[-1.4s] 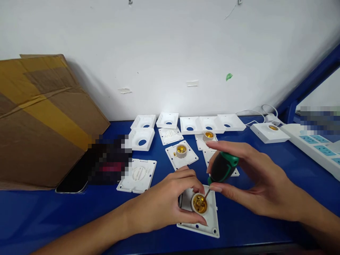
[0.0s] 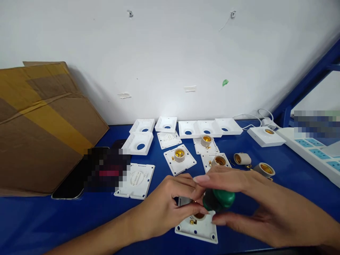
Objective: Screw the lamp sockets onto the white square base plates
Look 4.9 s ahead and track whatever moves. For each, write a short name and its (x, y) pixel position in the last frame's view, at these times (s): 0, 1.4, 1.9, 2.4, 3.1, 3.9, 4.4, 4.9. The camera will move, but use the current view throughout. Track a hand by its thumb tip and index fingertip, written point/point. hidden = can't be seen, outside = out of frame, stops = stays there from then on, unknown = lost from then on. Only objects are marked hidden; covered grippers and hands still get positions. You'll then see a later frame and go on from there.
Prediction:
green and black screwdriver: (218, 200) (219, 206) (225, 184) (233, 146) (238, 132) (225, 143) (209, 205) (213, 208)
white square base plate: (198, 221) (197, 225) (196, 217) (198, 215) (197, 210) (189, 185) stops
ceramic and brass lamp socket: (199, 212) (198, 216) (196, 209) (197, 209) (195, 201) (188, 179) stops
left hand: (214, 210)/(203, 222) (211, 215)/(210, 220) (207, 239)/(210, 205) (198, 227)/(200, 210) (198, 222)/(203, 201) (170, 148)/(173, 147) (172, 139)/(170, 139) (172, 138)/(171, 133)
right hand: (213, 221)/(190, 179) (223, 221)/(201, 191) (222, 200)/(212, 159) (220, 161)/(232, 124) (225, 146)/(237, 110) (219, 148)/(218, 120) (227, 254)/(184, 202) outside/(186, 204)

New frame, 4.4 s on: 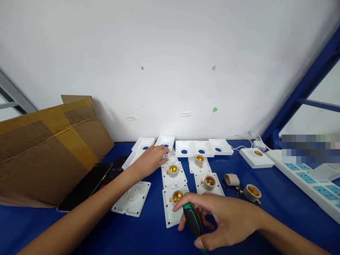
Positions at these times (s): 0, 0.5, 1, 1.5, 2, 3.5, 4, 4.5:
green and black screwdriver: (193, 222) (198, 227) (198, 228) (209, 192) (223, 157) (236, 174) (209, 199) (202, 200)
white square base plate: (168, 157) (169, 156) (162, 155) (183, 239) (190, 216) (187, 219) stops
ceramic and brass lamp socket: (232, 180) (232, 180) (232, 180) (232, 180) (232, 180) (217, 182) (192, 208) (191, 206)
left hand: (169, 157)/(168, 157) (170, 156)/(169, 152) (166, 154)/(161, 147) (177, 246)/(184, 226) (191, 225)/(198, 214) (192, 214)/(193, 196) (190, 237)/(193, 194) (191, 236)/(193, 191)
right hand: outside/(172, 218) outside/(175, 221) outside/(177, 220) (206, 203)/(189, 173) (218, 163)/(211, 143) (220, 192)/(216, 179) (197, 221)/(186, 200) (186, 226)/(189, 198)

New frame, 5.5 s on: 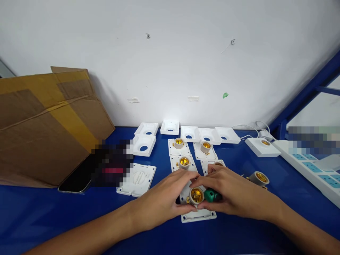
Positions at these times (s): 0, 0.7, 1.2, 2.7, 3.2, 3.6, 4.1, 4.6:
green and black screwdriver: (211, 196) (241, 164) (245, 160) (248, 145) (267, 145) (236, 152) (236, 156) (241, 164)
left hand: (201, 213)/(203, 184) (199, 217)/(203, 192) (200, 215)/(202, 197) (198, 212)/(203, 197) (200, 216)/(203, 194) (200, 199)/(206, 187) (200, 194)/(205, 194) (195, 193)/(198, 199)
right hand: (199, 207)/(190, 195) (241, 150)/(235, 157) (224, 155)/(236, 158) (233, 134)/(239, 144) (260, 120)/(262, 135) (235, 124)/(237, 143) (238, 127)/(238, 146) (236, 137)/(238, 155)

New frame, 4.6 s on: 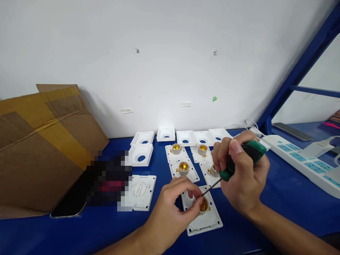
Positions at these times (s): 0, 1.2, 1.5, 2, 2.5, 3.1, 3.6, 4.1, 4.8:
green and black screwdriver: (236, 163) (206, 166) (218, 163) (220, 174) (222, 171) (220, 168) (220, 170) stops
left hand: (198, 196)/(201, 202) (195, 192)/(197, 199) (195, 192)/(200, 195) (195, 193)/(198, 201) (199, 190)/(200, 197) (196, 183)/(201, 192) (196, 181)/(201, 193) stops
right hand: (229, 139)/(232, 155) (193, 183)/(197, 165) (204, 176)/(211, 157) (202, 187)/(209, 170) (203, 182)/(212, 168) (203, 175)/(212, 164) (201, 181)/(210, 168) stops

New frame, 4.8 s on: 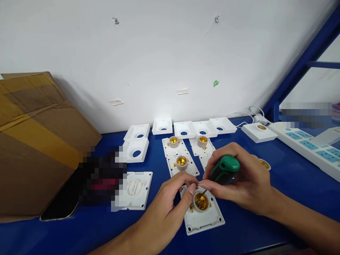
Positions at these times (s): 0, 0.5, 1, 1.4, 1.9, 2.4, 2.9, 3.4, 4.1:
green and black screwdriver: (222, 171) (220, 174) (219, 172) (219, 172) (216, 170) (212, 175) (212, 175) (212, 177) (211, 179)
left hand: (196, 183)/(202, 195) (197, 185)/(202, 196) (199, 192)/(207, 195) (204, 216)/(209, 194) (205, 215)/(208, 192) (205, 215)/(206, 199) (205, 217)/(206, 199) (205, 216)/(205, 200) (205, 216)/(203, 201)
right hand: (198, 186)/(211, 170) (197, 189)/(208, 171) (198, 183)/(207, 167) (196, 181)/(208, 170) (195, 189)/(198, 161) (202, 194)/(190, 162) (202, 193)/(190, 161) (201, 198)/(190, 166) (203, 200)/(191, 165)

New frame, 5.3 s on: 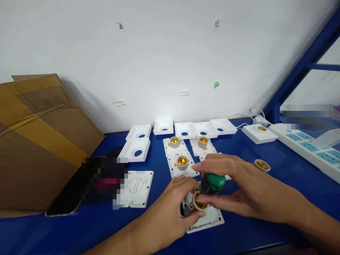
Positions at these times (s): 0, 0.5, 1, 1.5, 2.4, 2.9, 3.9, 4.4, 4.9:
green and black screwdriver: (211, 184) (210, 175) (203, 184) (206, 174) (204, 187) (208, 188) (243, 140) (233, 131) (232, 130)
left hand: (203, 214)/(203, 200) (203, 212)/(204, 199) (204, 213)/(206, 197) (205, 212)/(206, 191) (204, 212)/(208, 190) (205, 213)/(206, 194) (203, 213)/(205, 197) stops
right hand: (203, 202)/(191, 175) (207, 196)/(188, 174) (206, 202)/(185, 172) (208, 197)/(187, 174) (204, 206)/(184, 179) (206, 209)/(187, 178) (226, 158)/(234, 116) (224, 137)/(221, 118) (223, 136)/(221, 117)

